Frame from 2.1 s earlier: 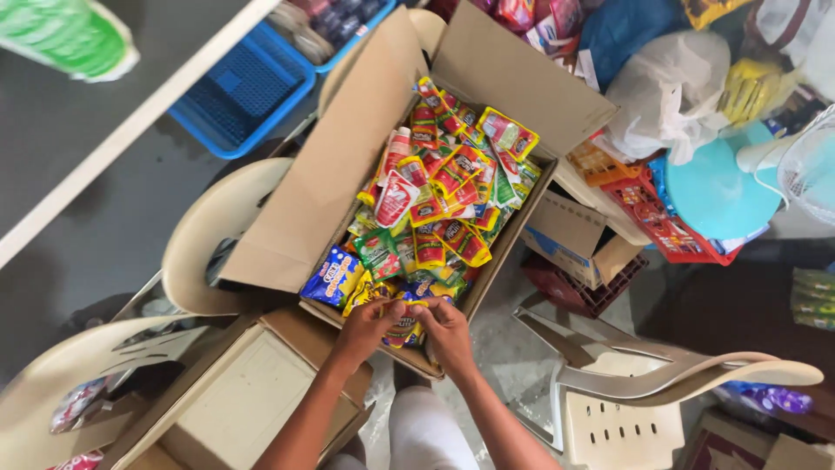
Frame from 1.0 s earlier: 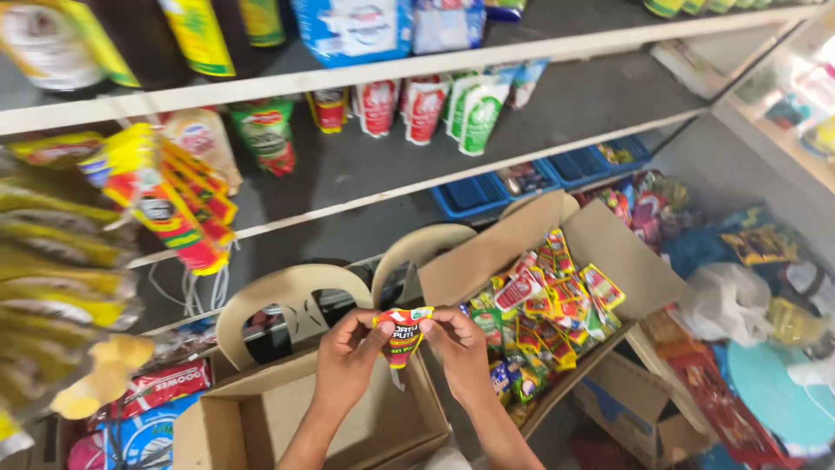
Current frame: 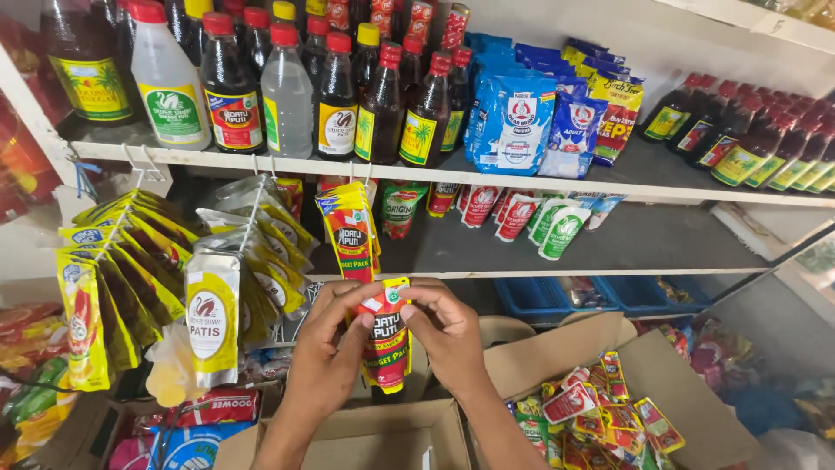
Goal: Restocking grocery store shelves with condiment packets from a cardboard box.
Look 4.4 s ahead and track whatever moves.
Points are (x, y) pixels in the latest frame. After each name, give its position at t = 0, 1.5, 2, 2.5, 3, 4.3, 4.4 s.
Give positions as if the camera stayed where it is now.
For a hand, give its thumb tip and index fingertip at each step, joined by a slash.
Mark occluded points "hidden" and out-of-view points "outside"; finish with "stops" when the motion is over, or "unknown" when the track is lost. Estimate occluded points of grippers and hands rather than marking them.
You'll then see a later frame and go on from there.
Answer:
red and yellow Datu Puti sauce pouch: (384, 333) (377, 292) (375, 291) (372, 292) (365, 266) (351, 267) (351, 267)
left hand: (372, 316)/(380, 291) (365, 271)/(376, 241) (360, 272)/(372, 240) (357, 272)/(368, 240) (350, 253)/(353, 225) (419, 399)/(414, 379) (434, 425)/(431, 405)
right hand: (405, 310)/(400, 296) (397, 267)/(396, 245) (397, 265)/(394, 244) (392, 267)/(388, 246) (386, 256)/(383, 229) (453, 394)/(448, 378) (472, 425)/(468, 410)

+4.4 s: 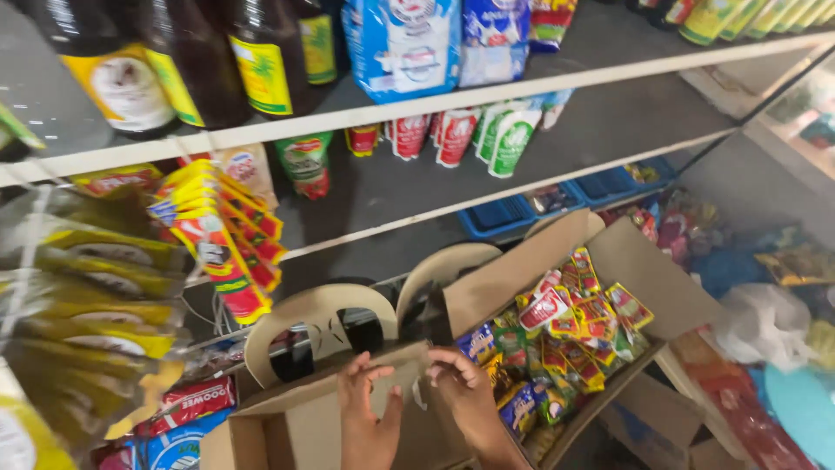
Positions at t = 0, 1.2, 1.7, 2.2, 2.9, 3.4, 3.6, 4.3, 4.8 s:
red and yellow Datu Puti sauce pouch: hidden (537, 376) (529, 379) (526, 385) (481, 358) (413, 338) (361, 342) (231, 401) (172, 419)
left hand: (394, 388)/(386, 370) (531, 383)/(526, 370) (528, 390)/(526, 393) (517, 384)/(516, 387) (477, 347)/(482, 351) (391, 329)/(397, 330) (334, 327)/(341, 334) (173, 397)/(192, 366) (101, 411)/(126, 366)
right hand: (436, 371)/(431, 357) (543, 388)/(549, 388) (542, 384)/(535, 391) (531, 388)/(529, 383) (494, 353)/(493, 354) (426, 323)/(424, 321) (383, 332)/(387, 318) (258, 354)/(260, 330) (210, 359)/(196, 331)

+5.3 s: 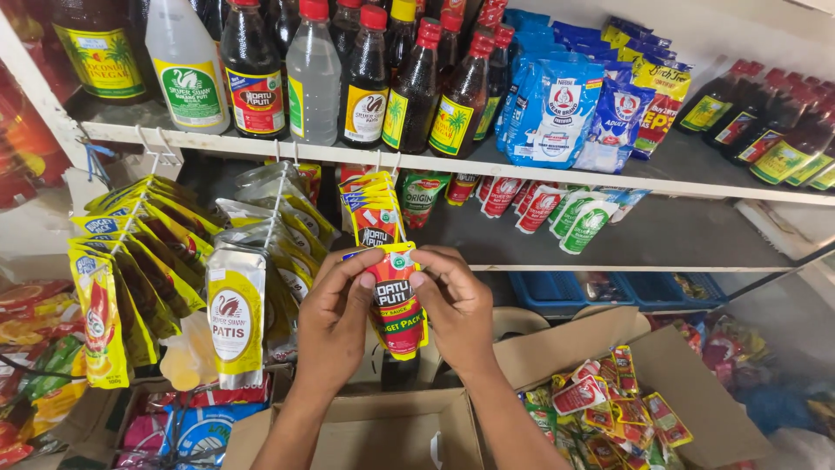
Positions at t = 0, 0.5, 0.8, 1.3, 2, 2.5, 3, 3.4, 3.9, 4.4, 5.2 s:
red and yellow Datu Puti sauce pouch: (394, 299) (392, 291) (395, 274) (393, 268) (388, 248) stops
red and yellow Datu Puti sauce pouch: hidden hidden hidden hidden hidden hidden hidden outside outside outside (568, 456)
left hand: (370, 276)/(383, 258) (369, 269)/(379, 251) (379, 254)/(380, 232) (380, 252)/(380, 236) (397, 322)/(396, 311) (484, 399)/(484, 391) (587, 469)/(584, 461) outside outside outside (573, 445)/(571, 447)
right hand: (415, 279)/(412, 257) (410, 271)/(407, 250) (409, 256)/(409, 234) (406, 249)/(408, 228) (431, 294)/(436, 275) (526, 397)/(530, 386) outside outside outside outside outside/(572, 469)

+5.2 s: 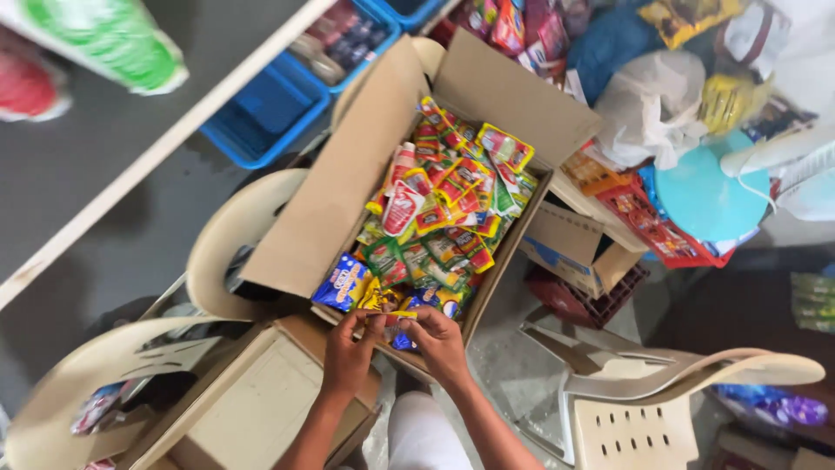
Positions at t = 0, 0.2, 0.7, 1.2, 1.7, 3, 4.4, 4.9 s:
red and yellow Datu Puti sauce pouch: (389, 321) (357, 358) outside hidden hidden hidden hidden hidden
left hand: (382, 317)/(386, 311) (354, 367)/(348, 344) outside unknown
right hand: (406, 324)/(403, 322) (376, 348)/(373, 342) outside unknown

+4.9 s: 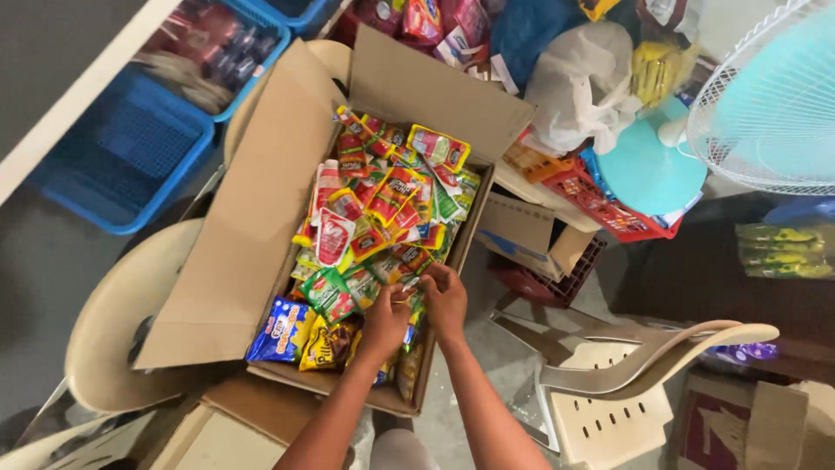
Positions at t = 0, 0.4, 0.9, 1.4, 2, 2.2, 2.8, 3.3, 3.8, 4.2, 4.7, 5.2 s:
red and yellow Datu Puti sauce pouch: (414, 257) (411, 263) (398, 287) (379, 301) (267, 380) (170, 461) outside hidden hidden hidden hidden hidden
red and yellow Datu Puti sauce pouch: (427, 236) (427, 236) (425, 238) (412, 255) (305, 357) (209, 456) outside hidden hidden hidden hidden hidden
left hand: (405, 303)/(401, 287) (417, 274)/(405, 272) (400, 276)/(397, 272) (381, 290)/(376, 286) (285, 363)/(268, 341) (186, 445)/(164, 427) unknown
right hand: (425, 276)/(429, 268) (420, 272)/(429, 266) (429, 252)/(441, 243) (427, 262)/(433, 263) (344, 365)/(356, 319) (275, 444)/(274, 402) outside unknown

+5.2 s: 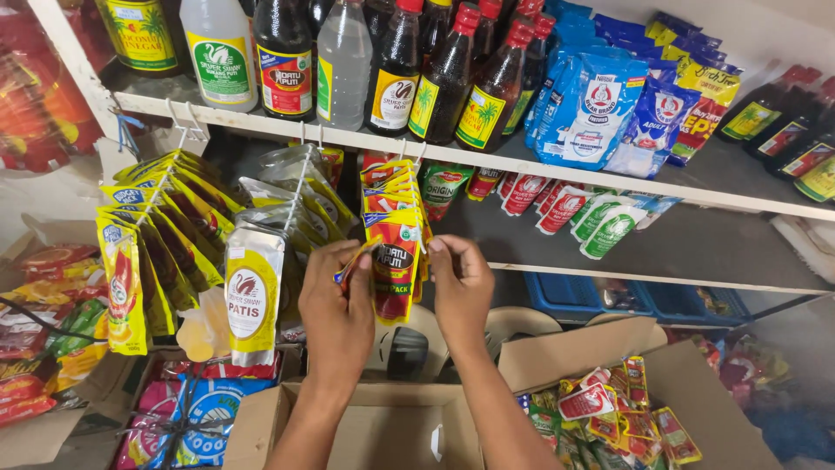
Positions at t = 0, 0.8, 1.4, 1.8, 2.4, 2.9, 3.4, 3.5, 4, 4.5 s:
red and yellow Datu Puti sauce pouch: (355, 265) (394, 292) (397, 283) (399, 281) (377, 263) (297, 274) hidden hidden hidden hidden
red and yellow Datu Puti sauce pouch: (587, 423) (587, 423) (587, 423) (587, 423) (587, 423) (587, 423) (587, 423) (587, 423) (565, 435) (532, 457)
left hand: (363, 259)/(359, 250) (401, 268)/(399, 264) (402, 254)/(402, 253) (404, 248)/(403, 248) (384, 253)/(346, 228) (464, 410)/(457, 393) outside outside (532, 451)/(530, 455) outside
right hand: (436, 247)/(433, 243) (421, 267)/(419, 268) (427, 256)/(423, 258) (427, 253)/(421, 255) (419, 252)/(415, 258) (486, 413)/(481, 414) outside outside (585, 463)/outside (603, 437)/(627, 454)

